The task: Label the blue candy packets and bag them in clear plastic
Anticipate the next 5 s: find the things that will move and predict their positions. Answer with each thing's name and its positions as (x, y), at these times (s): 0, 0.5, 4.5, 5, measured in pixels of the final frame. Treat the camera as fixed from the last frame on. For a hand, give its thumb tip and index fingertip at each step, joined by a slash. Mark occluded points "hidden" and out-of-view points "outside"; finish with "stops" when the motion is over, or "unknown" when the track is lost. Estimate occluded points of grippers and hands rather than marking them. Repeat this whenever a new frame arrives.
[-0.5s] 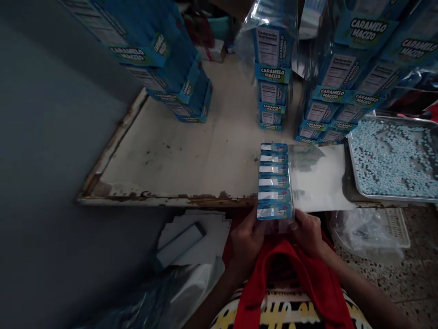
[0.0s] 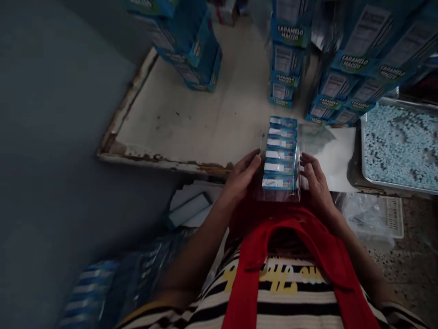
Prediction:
tray of blue candy packets: (281, 154) (281, 158) outside hidden
clear plastic bag: (281, 161) (280, 165) outside hidden
clear plastic bag: hidden hidden (320, 155) (232, 100)
left hand: (260, 154)/(261, 150) (272, 113)/(269, 124) (253, 212)/(254, 188) (222, 152)/(214, 139)
right hand: (308, 165)/(301, 158) (302, 116)/(296, 123) (303, 147)/(306, 150) (230, 118)/(229, 122)

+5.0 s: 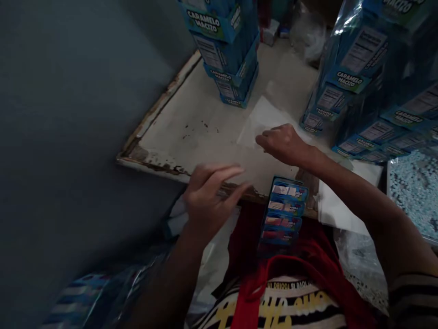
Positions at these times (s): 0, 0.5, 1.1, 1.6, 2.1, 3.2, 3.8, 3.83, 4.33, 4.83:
tray of blue candy packets: (283, 216) (283, 216) (283, 216) (283, 216) (283, 215) (268, 210) (268, 211) (268, 211) (280, 214) (286, 202)
clear plastic bag: (268, 128) (286, 144) (291, 152) (293, 138) (294, 138) (274, 147) (270, 148) (272, 149) (288, 212) (290, 206)
left hand: (254, 183)/(247, 168) (265, 149)/(268, 152) (270, 171)/(273, 171) (267, 175)/(271, 178) (265, 188)/(272, 188) (253, 182)/(244, 180) (252, 201)/(252, 202) (254, 203)/(253, 204) (265, 257)/(263, 262) (277, 244)/(273, 226)
right hand: (264, 145)/(260, 148) (273, 161)/(274, 153) (302, 181)/(301, 185) (309, 182)/(304, 185) (310, 195)/(305, 195) (295, 194)/(291, 199) (295, 206)/(291, 211) (296, 208)/(293, 214) (314, 264)/(319, 276) (301, 255)/(303, 237)

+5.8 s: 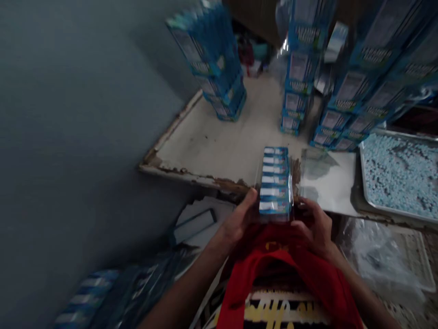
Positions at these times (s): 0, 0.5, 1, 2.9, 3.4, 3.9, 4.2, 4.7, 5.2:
tray of blue candy packets: (275, 183) (255, 119) (218, 3) (272, 106) stops
clear plastic bag: (276, 185) (256, 114) outside (272, 105) stops
tray of blue candy packets: (202, 38) (202, 38) hidden (250, 170) (263, 185) (270, 207) stops
clear plastic bag: hidden hidden hidden hidden (328, 178) (263, 145) (260, 149) (259, 149) (254, 141)
right hand: (291, 220)/(298, 200) (321, 206)/(322, 198) (317, 212)/(314, 211) (334, 205)/(333, 208) (324, 168)/(334, 173) (257, 160)/(258, 157) (257, 166)/(258, 162) (276, 167)/(278, 169) (280, 165)/(276, 167)

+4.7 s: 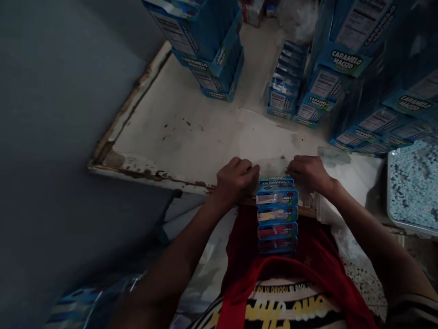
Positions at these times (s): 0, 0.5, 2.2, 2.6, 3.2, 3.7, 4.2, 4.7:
tray of blue candy packets: (277, 216) (277, 216) (280, 213) (279, 208) (283, 172) (283, 173) (286, 169) (291, 175)
clear plastic bag: (268, 148) (267, 144) (284, 214) (286, 218) (288, 182) (290, 186) (300, 184) (308, 191)
left hand: (257, 170)/(257, 173) (254, 183)/(255, 185) (266, 257)/(266, 257) (280, 266)/(266, 219) (279, 221)/(274, 204) (288, 233)/(286, 225) (306, 215)/(293, 212) (304, 235)/(307, 226)
right hand: (288, 171)/(289, 173) (298, 176)/(293, 179) (314, 259)/(316, 268) (305, 263)/(303, 236) (298, 221)/(297, 214) (306, 219)/(303, 217) (321, 209)/(315, 209) (328, 225)/(339, 213)

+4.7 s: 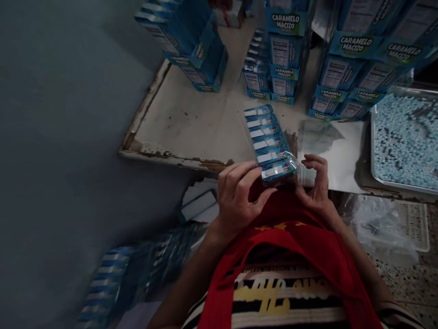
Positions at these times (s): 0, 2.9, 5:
tray of blue candy packets: (269, 143) (257, 37) (251, 36)
clear plastic bag: (270, 144) (256, 32) (251, 33)
tray of blue candy packets: (178, 26) (178, 26) (261, 185)
left hand: (274, 188)/(265, 170) outside (244, 212)/(247, 187)
right hand: (298, 180)/(305, 165) (277, 143)/(277, 137) (239, 127)/(248, 124)

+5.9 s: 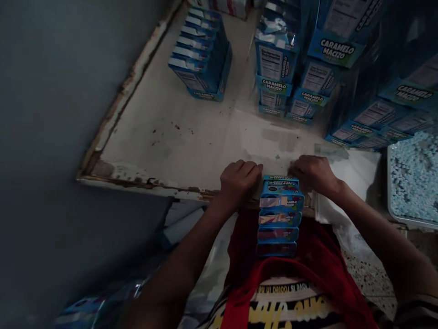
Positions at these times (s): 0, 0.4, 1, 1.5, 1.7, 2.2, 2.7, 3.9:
tray of blue candy packets: (279, 217) (279, 217) (276, 226) (276, 219) (275, 219) (274, 216) (264, 218) (273, 179)
clear plastic bag: (274, 148) (280, 151) (281, 161) (266, 130) (268, 135) (278, 183) (271, 222) (277, 187)
left hand: (260, 171)/(261, 172) (262, 169)/(259, 174) (249, 193)/(255, 196) (248, 201)/(245, 201) (250, 195)/(249, 194) (258, 225)/(260, 224) (264, 266)/(259, 244) (264, 230)/(267, 213)
right hand: (295, 170)/(297, 172) (299, 172)/(298, 176) (307, 192)/(302, 197) (300, 203)/(293, 200) (299, 200)/(290, 199) (307, 235)/(300, 240) (305, 272)/(303, 252) (295, 220)/(290, 214)

